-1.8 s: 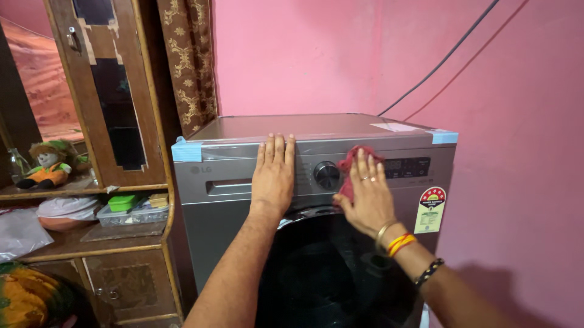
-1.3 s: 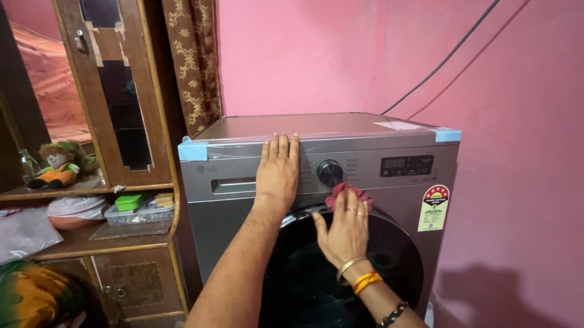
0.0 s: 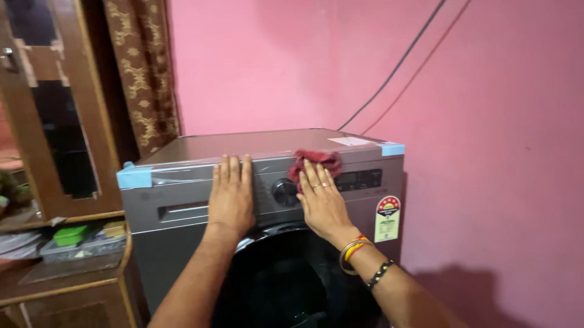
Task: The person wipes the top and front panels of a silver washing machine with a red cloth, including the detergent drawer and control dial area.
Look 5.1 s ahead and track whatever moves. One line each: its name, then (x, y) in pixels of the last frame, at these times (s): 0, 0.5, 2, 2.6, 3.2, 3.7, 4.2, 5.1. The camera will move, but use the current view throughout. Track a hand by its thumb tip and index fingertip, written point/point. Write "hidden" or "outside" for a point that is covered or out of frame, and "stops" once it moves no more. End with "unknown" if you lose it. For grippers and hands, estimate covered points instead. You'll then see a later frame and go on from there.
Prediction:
red cloth: (316, 164) (392, 151) (358, 175) (352, 180) (363, 180) (407, 168) (388, 155) (402, 151)
left hand: (246, 204)/(245, 156) (242, 198)/(244, 153) (242, 192)/(245, 153) (241, 196)/(245, 154) stops
right hand: (303, 194)/(306, 172) (378, 168)/(388, 150) (356, 187)/(355, 176) (342, 188)/(347, 185) (356, 191)/(359, 179) (400, 171)/(399, 164) (387, 165)/(385, 158) (395, 165)/(391, 158)

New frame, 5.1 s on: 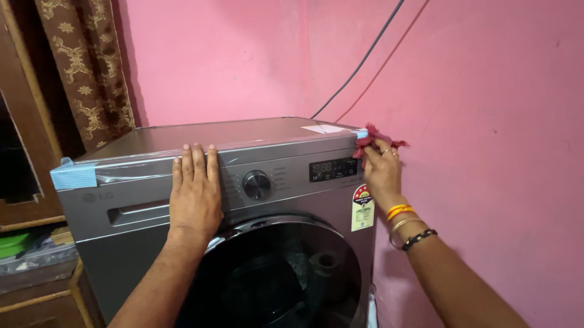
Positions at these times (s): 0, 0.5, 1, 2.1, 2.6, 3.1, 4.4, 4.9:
red cloth: (374, 141) (329, 189) (357, 200) (244, 222) (343, 235) (293, 214) (369, 181) (373, 163)
left hand: (206, 192)/(208, 143) (206, 188)/(207, 144) (206, 189)/(206, 144) (209, 189)/(208, 145) (212, 206)/(208, 145) (216, 214)/(207, 144) stops
right hand: (367, 156)/(364, 149) (329, 201)/(328, 193) (353, 212)/(351, 201) (233, 245)/(226, 239) (338, 236)/(337, 227) (297, 229)/(294, 219) (370, 195)/(366, 186) (379, 176)/(378, 164)

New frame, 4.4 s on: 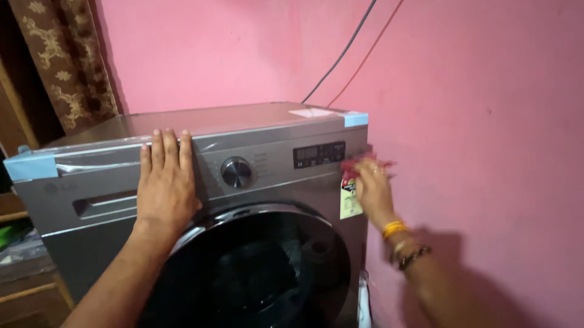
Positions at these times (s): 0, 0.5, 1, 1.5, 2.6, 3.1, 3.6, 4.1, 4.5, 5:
red cloth: (360, 165) (364, 147) (351, 219) (334, 201) (332, 187) (318, 195) (207, 218) (225, 215) (239, 206) (192, 253)
left hand: (196, 201)/(183, 130) (197, 203)/(182, 132) (197, 201)/(183, 129) (198, 202)/(183, 130) (191, 202)/(177, 130) (189, 196)/(177, 128) (168, 177)/(165, 131) (166, 183)/(164, 137) (172, 202)/(157, 146) (129, 234)/(105, 186)
right hand: (361, 180)/(356, 170) (370, 160)/(369, 147) (353, 224)/(348, 214) (337, 215)/(332, 203) (335, 199)/(330, 190) (317, 203)/(316, 193) (186, 241)/(175, 230) (214, 230)/(211, 217) (232, 215)/(231, 204) (179, 276)/(171, 263)

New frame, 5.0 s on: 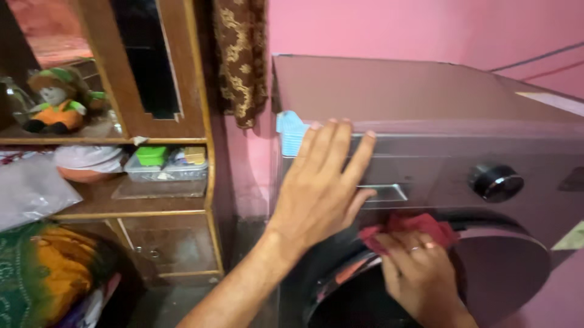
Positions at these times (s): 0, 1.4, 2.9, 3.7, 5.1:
red cloth: (411, 231) (301, 247) (299, 209) (411, 179) (326, 222)
left hand: (372, 200)/(372, 136) (270, 310)/(257, 258) (268, 319)/(250, 271) (280, 312)/(263, 264) (353, 240)/(349, 220)
right hand: (388, 253)/(384, 238) (298, 280)/(290, 274) (310, 238)/(303, 231) (397, 205)/(380, 196) (400, 227)/(403, 207)

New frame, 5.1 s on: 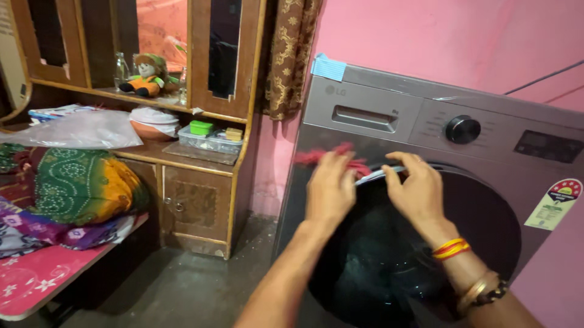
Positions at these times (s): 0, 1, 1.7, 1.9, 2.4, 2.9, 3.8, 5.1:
red cloth: (330, 159) (307, 199) (284, 235) (305, 205) (282, 242) (302, 312) (314, 296) (290, 198)
left hand: (348, 175)/(346, 159) (305, 204)/(296, 190) (291, 247)/(294, 233) (303, 215)/(307, 201) (291, 257)/(292, 244) (297, 304)/(293, 293) (314, 307)/(301, 277) (261, 302)/(248, 282)
right hand: (383, 170)/(387, 157) (400, 172)/(401, 170) (398, 172)/(399, 170) (400, 174)/(401, 171) (402, 176)/(400, 173) (382, 217)/(380, 201) (322, 288)/(319, 271) (287, 209)/(284, 205)

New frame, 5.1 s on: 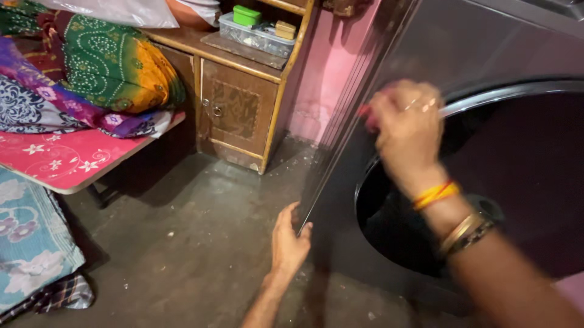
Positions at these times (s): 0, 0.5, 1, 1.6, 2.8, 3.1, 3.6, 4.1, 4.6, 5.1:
red cloth: (383, 105) (324, 179) (340, 216) (343, 221) (348, 210) (334, 202) (313, 241) (322, 204) (305, 255) (336, 237)
left hand: (308, 224)/(295, 201) (299, 233)/(287, 214) (332, 214)/(329, 203) (338, 228)/(340, 218) (339, 232)/(338, 218) (313, 244)/(311, 221) (291, 257)/(283, 232) (283, 252)/(272, 226) (289, 261)/(283, 234) (297, 260)/(292, 231)
right hand: (374, 120)/(372, 114) (305, 203)/(305, 200) (346, 211)/(349, 200) (358, 252)/(358, 244) (347, 224)/(352, 219) (325, 219)/(323, 205) (313, 262)/(307, 247) (304, 238)/(311, 210) (305, 275)/(298, 262) (333, 249)/(325, 235)

